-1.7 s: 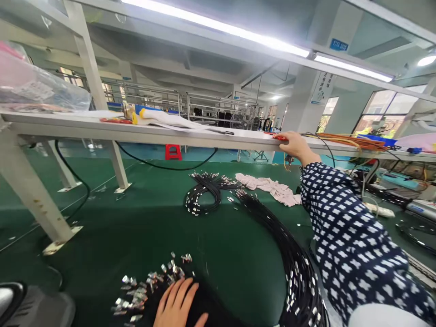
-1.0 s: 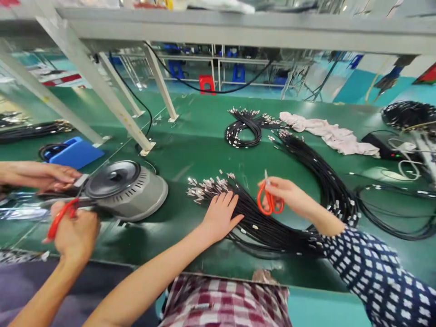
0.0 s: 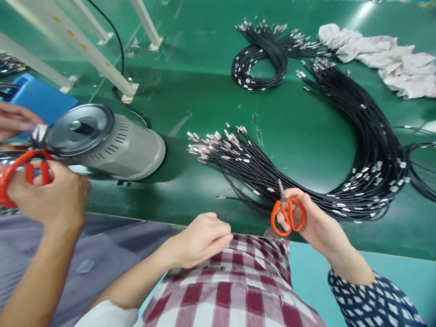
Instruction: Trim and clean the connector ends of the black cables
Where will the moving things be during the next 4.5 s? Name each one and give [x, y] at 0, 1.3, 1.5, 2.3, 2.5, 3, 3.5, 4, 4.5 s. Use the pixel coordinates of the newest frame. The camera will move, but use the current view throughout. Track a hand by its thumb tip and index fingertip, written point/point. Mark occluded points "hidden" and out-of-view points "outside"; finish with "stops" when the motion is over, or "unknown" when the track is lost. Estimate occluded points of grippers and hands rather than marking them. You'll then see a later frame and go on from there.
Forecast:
orange-handled scissors: [287, 210] [261, 210] [276, 205] [319, 282] [332, 306] [312, 240] [312, 239] [313, 245] [306, 242]
black cable with metal connector: [235, 202] [248, 201] [250, 205] [282, 214] [285, 219] [278, 224] [274, 225] [273, 229] [273, 230]
left hand: [233, 236]/[217, 250] [248, 195]/[251, 194] [248, 191]/[251, 195] [268, 211]/[271, 213] [269, 216]/[273, 217] [274, 230]/[276, 232] [273, 227]/[274, 230] [272, 231]/[273, 235] [270, 232]/[271, 233]
right hand: [298, 194]/[283, 199] [249, 214]/[261, 194] [265, 206]/[275, 194] unknown

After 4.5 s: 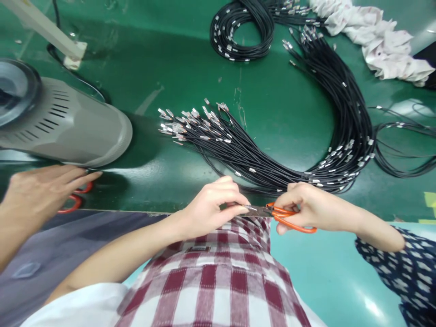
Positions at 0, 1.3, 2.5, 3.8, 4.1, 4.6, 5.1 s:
orange-handled scissors: [282, 215] [241, 173] [260, 157] [251, 157] [247, 180] [242, 186] [253, 174]
black cable with metal connector: [251, 207] [203, 163] [224, 175] hidden hidden hidden hidden
left hand: [248, 210]/[249, 210] [198, 144]/[206, 141] [226, 164]/[234, 168] [189, 135]/[192, 135] [187, 134]/[190, 134] [189, 135]/[194, 128] [196, 124]/[192, 133]
right hand: [274, 226]/[286, 226] [220, 184]/[233, 177] [235, 161]/[247, 159] [232, 155]/[243, 154] [229, 182]/[239, 179] [228, 186]/[237, 185] [231, 173]/[243, 171]

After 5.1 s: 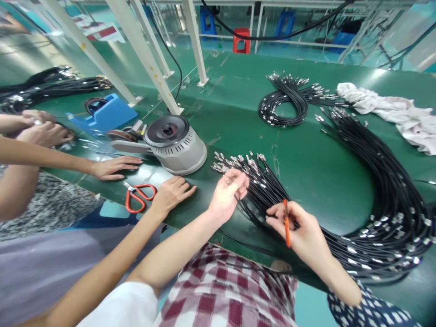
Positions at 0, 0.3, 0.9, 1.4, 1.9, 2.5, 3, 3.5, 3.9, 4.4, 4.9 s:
orange-handled scissors: [287, 223] [274, 203] [293, 189] [296, 188] [278, 197] [288, 224] [294, 193] [276, 193] [282, 200] [287, 204] [293, 213]
black cable with metal connector: [248, 211] [247, 215] [261, 215] [256, 212] hidden hidden hidden hidden hidden hidden hidden
left hand: [249, 175]/[243, 179] [253, 181]/[252, 185] [268, 201]/[259, 207] [247, 201]/[265, 201] [235, 196]/[237, 203] [257, 190]/[261, 198] [267, 209]/[268, 216] [269, 212]/[265, 219] [225, 212]/[217, 190] [251, 192]/[250, 186] [249, 172]/[252, 172]
right hand: [266, 217]/[276, 218] [256, 202]/[263, 198] [269, 189]/[280, 188] [269, 192]/[279, 188] [274, 196]/[277, 195] [267, 218]/[278, 220] [270, 193]/[281, 191] [255, 196]/[265, 193] [270, 201]/[279, 195] [272, 199]/[281, 198] [274, 206]/[285, 206]

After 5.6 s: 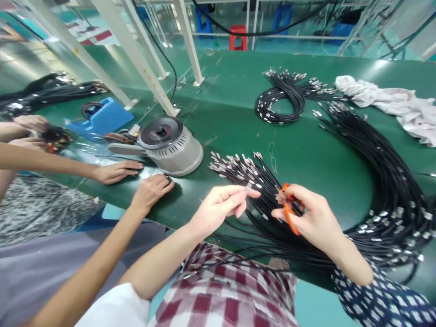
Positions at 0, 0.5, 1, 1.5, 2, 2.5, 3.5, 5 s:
orange-handled scissors: [289, 209] [298, 207] [295, 212] [297, 229] [297, 238] [307, 180] [271, 188] [298, 166]
black cable with metal connector: [249, 207] [264, 208] [270, 215] [269, 219] [271, 223] [255, 214] hidden hidden
left hand: [248, 191]/[257, 196] [264, 210]/[267, 220] [264, 215]/[271, 212] [265, 216]/[269, 216] [267, 222]/[271, 223] [252, 219]/[257, 217] [229, 165]/[222, 168] [222, 180]/[215, 162]
right hand: [273, 206]/[284, 203] [272, 209]/[285, 207] [279, 212]/[286, 215] [283, 233]/[307, 232] [284, 245]/[305, 247] [300, 184]/[306, 184] [266, 190]/[265, 184] [293, 182]/[288, 172]

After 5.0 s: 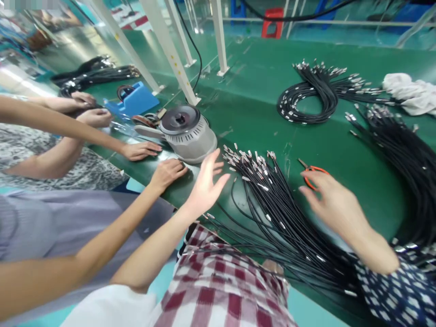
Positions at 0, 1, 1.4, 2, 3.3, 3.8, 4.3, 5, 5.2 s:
black cable with metal connector: hidden [223, 258] [245, 241] [239, 225] hidden hidden hidden [254, 239] [247, 225]
small piece of yellow tape: hidden hidden hidden hidden hidden [150, 116] [209, 212] [238, 220] [246, 222]
left hand: [230, 176]/[226, 157] [217, 259]/[220, 252] [251, 248]/[249, 245] [245, 219]/[245, 216] unknown
right hand: [304, 190]/[301, 178] [229, 276]/[234, 254] [241, 253]/[241, 268] [276, 224]/[270, 218] [151, 126]/[147, 127] [149, 120]/[142, 119] [206, 204]/[208, 232] [276, 225]/[263, 231] [260, 236]/[259, 225]

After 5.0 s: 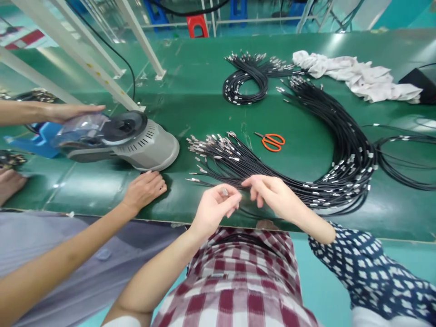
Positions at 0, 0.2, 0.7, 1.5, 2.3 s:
black cable with metal connector: [235, 202] [226, 194] [234, 190] stops
small piece of yellow tape: [215, 190] [222, 190] [238, 190] stops
left hand: [243, 194]/[238, 198] [240, 190]/[237, 195] [239, 193]/[233, 181] [241, 196]/[238, 183] [239, 197]/[238, 184]
right hand: [246, 181]/[242, 194] [238, 196]/[237, 191] [238, 192]/[240, 195] stops

